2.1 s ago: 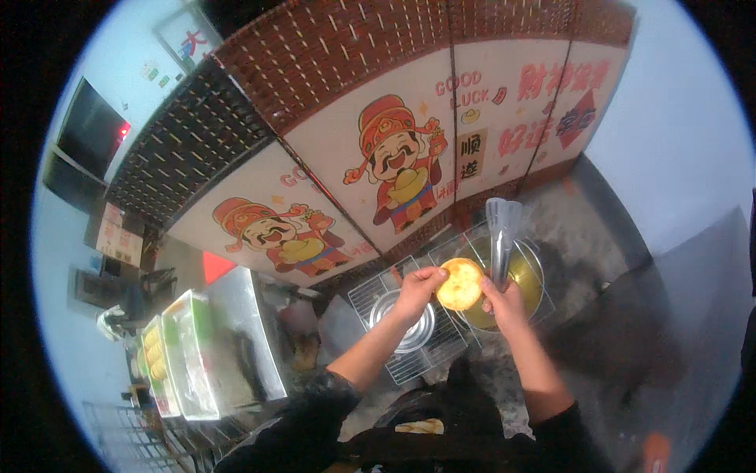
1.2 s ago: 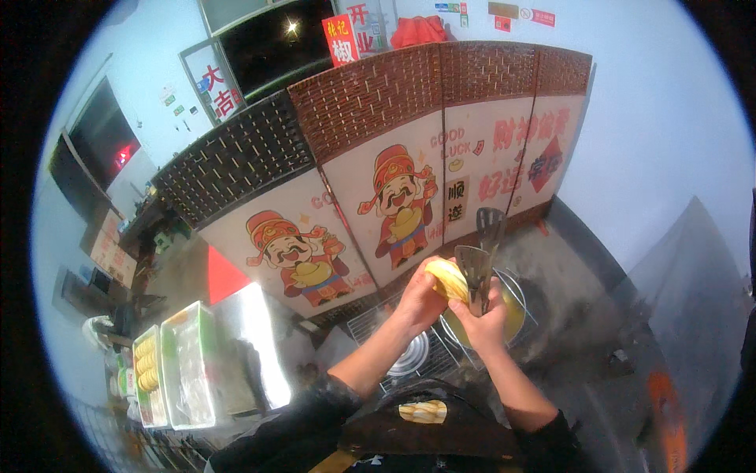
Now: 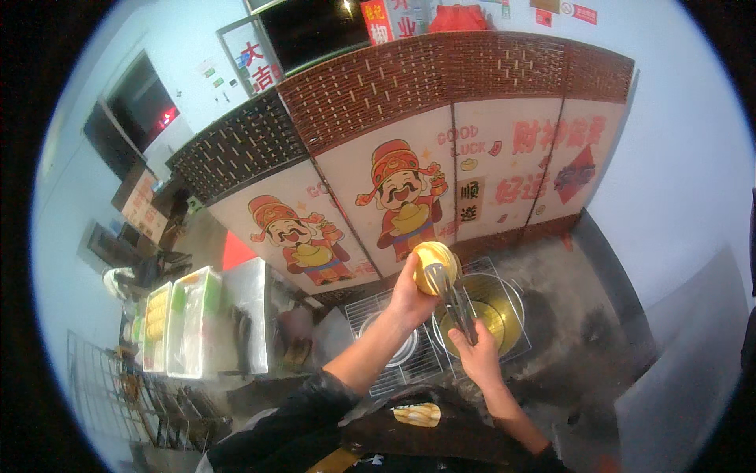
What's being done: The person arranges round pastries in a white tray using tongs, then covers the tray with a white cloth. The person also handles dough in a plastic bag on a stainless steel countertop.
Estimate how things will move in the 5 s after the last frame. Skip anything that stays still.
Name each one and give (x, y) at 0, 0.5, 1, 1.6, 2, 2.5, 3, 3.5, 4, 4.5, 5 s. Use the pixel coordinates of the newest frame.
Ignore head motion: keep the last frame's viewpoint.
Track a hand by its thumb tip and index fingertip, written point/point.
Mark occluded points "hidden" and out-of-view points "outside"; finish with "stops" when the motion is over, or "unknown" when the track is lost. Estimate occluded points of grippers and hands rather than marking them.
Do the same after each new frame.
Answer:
round golden pastry: (435, 267) (356, 303) (219, 360) (149, 360) (149, 347) (158, 338) (152, 330) (159, 338) (180, 345) (189, 347) (170, 342)
metal tongs: (455, 305) (381, 324) (237, 375) (160, 366) (157, 354) (159, 347) (154, 337) (160, 345) (180, 356) (169, 362) (215, 342)
left hand: (413, 253)/(438, 250) (326, 298)/(350, 290) (269, 425)/(278, 423) (192, 422)/(195, 420) (166, 379)/(168, 378) (167, 336)/(167, 338) (168, 340)/(165, 338) (168, 343)/(170, 341) (181, 348)/(188, 347) (186, 346)/(190, 344) (172, 361)/(174, 361)
right hand: (450, 332)/(461, 326) (386, 348)/(387, 352) (245, 383)/(244, 392) (164, 369)/(168, 377) (158, 357)/(162, 364) (157, 353)/(162, 359) (153, 343)/(156, 347) (157, 352)/(161, 357) (175, 364)/(183, 367) (164, 374)/(169, 377) (213, 355)/(218, 354)

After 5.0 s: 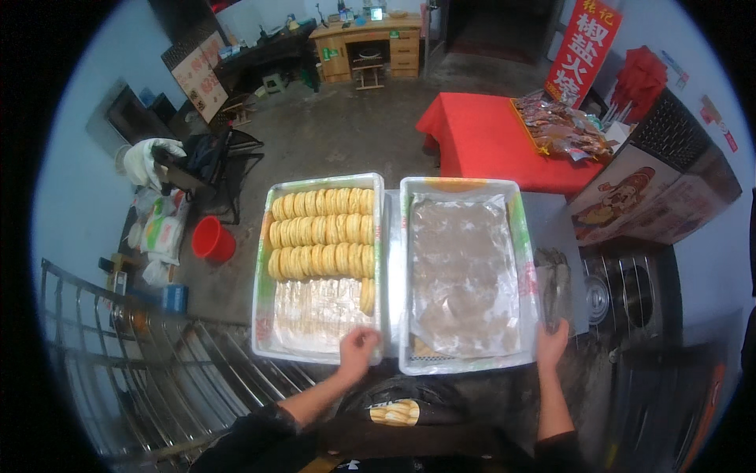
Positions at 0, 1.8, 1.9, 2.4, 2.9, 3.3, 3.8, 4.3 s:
metal tongs: (552, 302) (482, 444) (499, 438) (521, 446) (518, 438) (521, 436) (503, 428) (512, 425)
empty white tray with plastic liner: (465, 274) (426, 430) (440, 425) (475, 421) (465, 415) (470, 416) (456, 404) (461, 409)
white cloth: hidden (374, 348) (374, 348) (374, 348) (379, 349) (356, 432) outside (316, 436)
left hand: (374, 335)/(376, 335) (370, 469)/(374, 464) (372, 448)/(380, 451) (374, 343)/(381, 346) (369, 351)/(369, 348) outside outside (332, 409)/(331, 405)
right hand: (542, 322)/(557, 318) (469, 463)/(474, 455) (477, 459)/(483, 449) (493, 457)/(497, 451) (491, 451)/(493, 446) (495, 452)/(495, 445) (481, 442)/(476, 433) (488, 445)/(489, 436)

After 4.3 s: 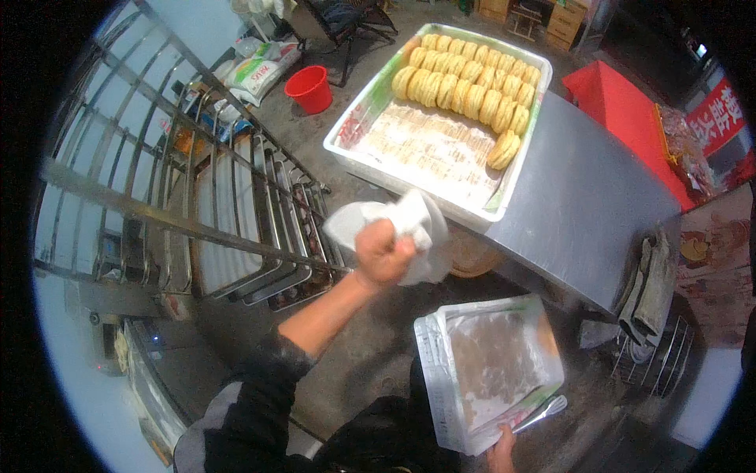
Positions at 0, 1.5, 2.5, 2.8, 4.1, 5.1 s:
metal tongs: (535, 416) (458, 304) (533, 69) (544, 73) (423, 165) (423, 165)
white cloth: (396, 234) (192, 281) hidden hidden outside outside
left hand: (411, 241)/(407, 240) (174, 324)/(131, 330) (178, 13)/(152, 7) outside unknown
right hand: (499, 426)/(502, 417) (441, 317)/(438, 325) (535, 99)/(555, 101) (536, 99)/(553, 104) outside unknown

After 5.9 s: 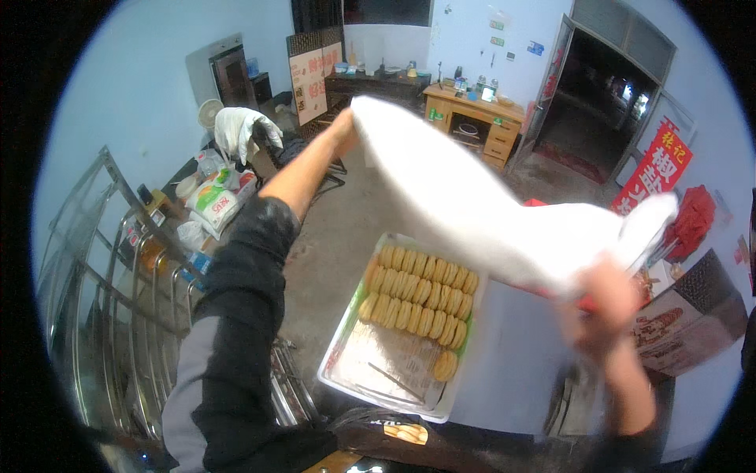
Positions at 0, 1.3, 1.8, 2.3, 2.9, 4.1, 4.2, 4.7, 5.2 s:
white cloth: (490, 219) (408, 320) (401, 323) (420, 296) (426, 299) (431, 295) (432, 292) (427, 286) (422, 287)
left hand: (372, 106)/(383, 112) (309, 337)/(312, 336) (276, 330)/(282, 333) (333, 236)/(327, 231) (349, 282)/(351, 288) (394, 277)/(395, 275) (388, 274)/(388, 271) (376, 281)/(370, 255) (345, 291)/(340, 294)
right hand: (574, 290)/(584, 281) (468, 407)/(469, 400) (496, 415)/(497, 412) (532, 296)/(534, 293) (499, 334)/(496, 335) (487, 321)/(486, 314) (492, 319)/(489, 311) (470, 332)/(474, 312) (471, 351)/(473, 347)

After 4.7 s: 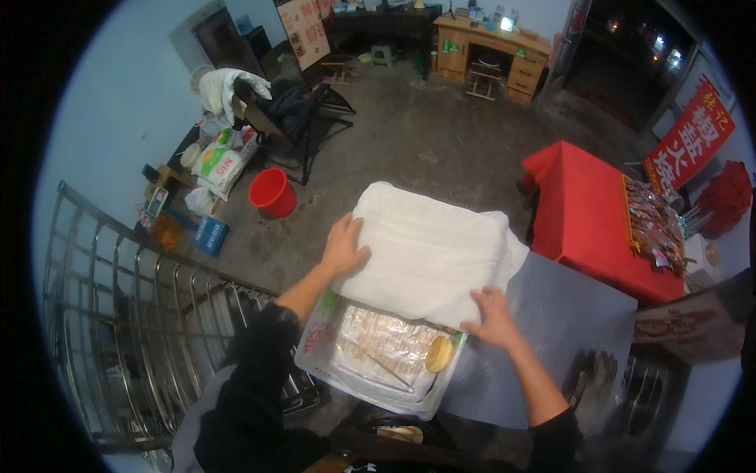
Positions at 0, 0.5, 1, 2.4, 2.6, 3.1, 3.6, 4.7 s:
white cloth: (423, 255) (417, 258) (414, 265) stops
left hand: (364, 247)/(356, 217) (329, 262)/(325, 264) (328, 276)/(324, 268) (372, 289)/(365, 262) (440, 289)/(444, 261) (469, 318)/(481, 284) (462, 360)/(476, 328) (349, 310)/(349, 292)
right hand: (473, 316)/(479, 291) (472, 342)/(474, 338) (459, 352)/(467, 339) (454, 347)/(455, 332) (449, 354)/(447, 338) (499, 283)/(508, 275) (522, 205)/(522, 204) (446, 344)/(452, 335)

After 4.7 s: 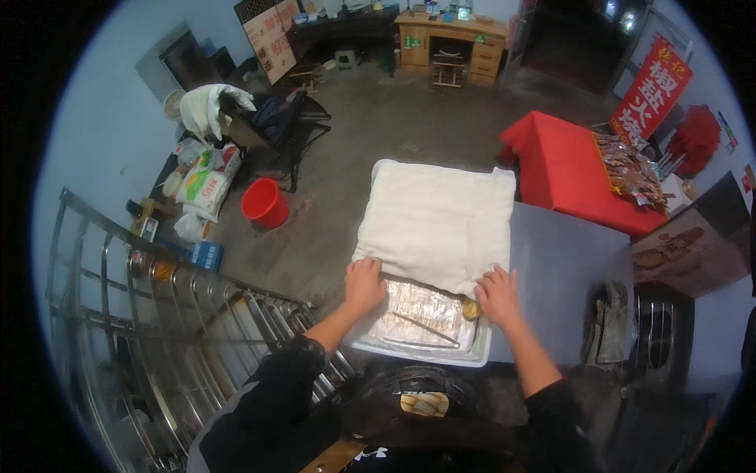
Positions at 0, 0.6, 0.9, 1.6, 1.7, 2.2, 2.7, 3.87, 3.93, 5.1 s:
metal tongs: (424, 332) (417, 328) (413, 330) (497, 301) (497, 294) (497, 294) (432, 315) (458, 318) hidden hidden
white tray of pastries: (432, 267) (432, 267) (432, 267) (427, 258) (425, 255) (426, 255) (426, 252) (450, 264) (450, 264) hidden
left hand: (383, 282)/(380, 264) (385, 284)/(383, 267) (384, 284)/(381, 267) (357, 291)/(360, 304) (357, 288)/(360, 301) (359, 285)/(361, 298) (356, 284)/(358, 296) (447, 309)/(431, 293) (495, 321)/(487, 306) outside
right hand: (479, 292)/(482, 283) (440, 342)/(441, 329) (439, 341)/(437, 329) (479, 320)/(487, 318) (479, 315)/(487, 313) (480, 312)/(489, 313) (439, 333)/(451, 324) (514, 397)/(515, 383) (531, 404)/(534, 391) outside

